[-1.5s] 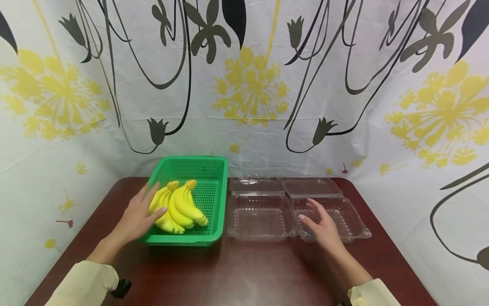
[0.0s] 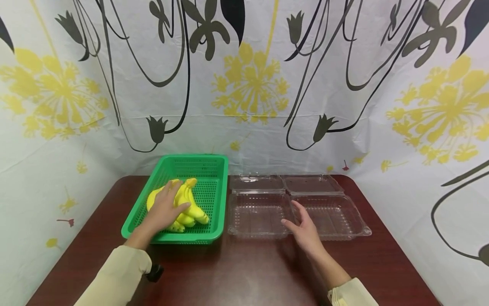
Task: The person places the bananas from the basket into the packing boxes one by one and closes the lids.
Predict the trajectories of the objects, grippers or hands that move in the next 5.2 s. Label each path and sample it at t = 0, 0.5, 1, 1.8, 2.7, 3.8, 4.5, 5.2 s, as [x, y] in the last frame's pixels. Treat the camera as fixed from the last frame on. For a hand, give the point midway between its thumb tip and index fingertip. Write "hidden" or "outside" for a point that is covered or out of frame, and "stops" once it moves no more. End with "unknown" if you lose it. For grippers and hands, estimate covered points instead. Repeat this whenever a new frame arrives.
yellow banana bunch: [190, 205] [193, 204] [194, 202] [197, 205] [199, 202] [218, 188] [242, 191] [260, 199]
left hand: [189, 192] [196, 193] [196, 193] [198, 196] [198, 192] [218, 179] [243, 185] [260, 196]
right hand: [291, 210] [286, 214] [286, 218] [288, 223] stops

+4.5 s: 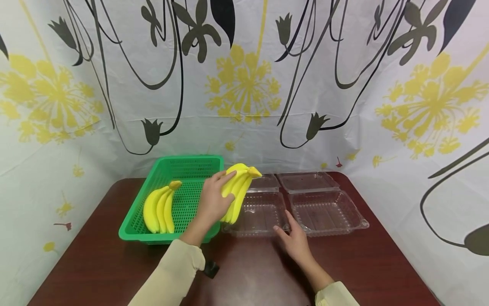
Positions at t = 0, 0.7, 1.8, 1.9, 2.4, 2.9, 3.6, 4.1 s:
yellow banana bunch: [237, 190] [255, 197] [261, 203] [262, 203] [265, 208] [264, 207] [258, 208] [255, 210]
left hand: [237, 183] [255, 194] [260, 205] [260, 206] [265, 208] [264, 208] [252, 207] [247, 208]

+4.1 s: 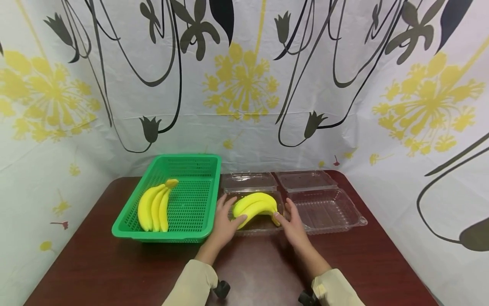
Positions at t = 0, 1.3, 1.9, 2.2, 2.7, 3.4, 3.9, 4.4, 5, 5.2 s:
left hand: [246, 206] [238, 214] stops
right hand: [285, 206] [281, 187] [279, 181] [279, 182] [280, 181] [286, 178] [289, 182] [293, 191] [288, 205] [286, 207]

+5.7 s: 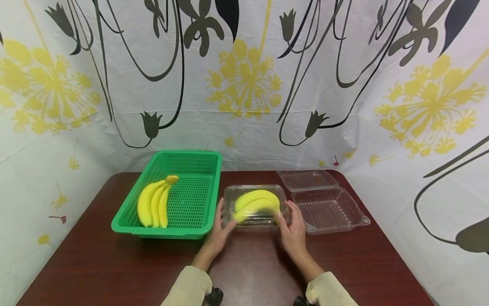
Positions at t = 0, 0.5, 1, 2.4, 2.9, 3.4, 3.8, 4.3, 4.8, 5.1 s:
yellow banana bunch: [257, 204] [257, 204] [257, 204] [257, 204] [257, 204] [257, 204] [257, 204] [255, 199] [255, 196] [254, 192]
clear plastic clamshell box: [255, 206] [256, 205] [256, 205] [255, 205] [256, 205] [255, 204] [255, 204] [254, 203] [254, 200] [252, 195]

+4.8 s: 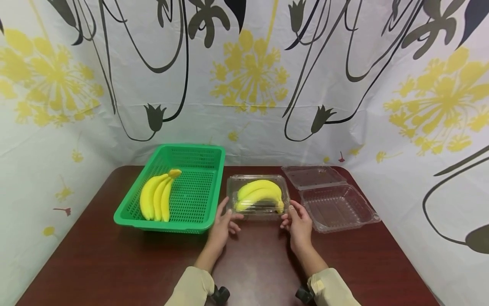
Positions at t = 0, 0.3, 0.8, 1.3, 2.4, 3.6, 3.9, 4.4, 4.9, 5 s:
yellow banana bunch: [156, 196] [156, 196] [156, 196] [156, 196] [156, 196] [156, 196] [160, 196] [160, 196] [170, 197] [170, 198]
left hand: [233, 203] [234, 204] [238, 207] [247, 206] [227, 194] [171, 189] [166, 187] [161, 185] [168, 190] [169, 191]
right hand: [295, 204] [293, 204] [291, 204] [294, 200] [325, 195] [361, 203] [364, 206] [367, 208] stops

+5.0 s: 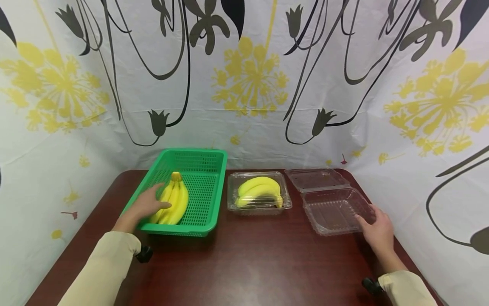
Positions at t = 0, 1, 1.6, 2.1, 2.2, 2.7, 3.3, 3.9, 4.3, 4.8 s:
yellow banana bunch: [173, 201] [188, 200] [186, 195] [186, 182] [188, 179] [201, 174] [225, 171] [251, 173] [271, 180] [288, 191]
clear plastic clamshell box: [329, 201] [327, 202] [324, 201] [317, 200] [317, 200] [315, 201] [313, 202] [314, 202] stops
left hand: [172, 194] [183, 194] [181, 190] [180, 179] [182, 177] [194, 172] [219, 170] [245, 174] [264, 181] [281, 193]
right hand: [369, 211] [368, 213] [361, 213] [354, 213] [352, 213] [350, 215] stops

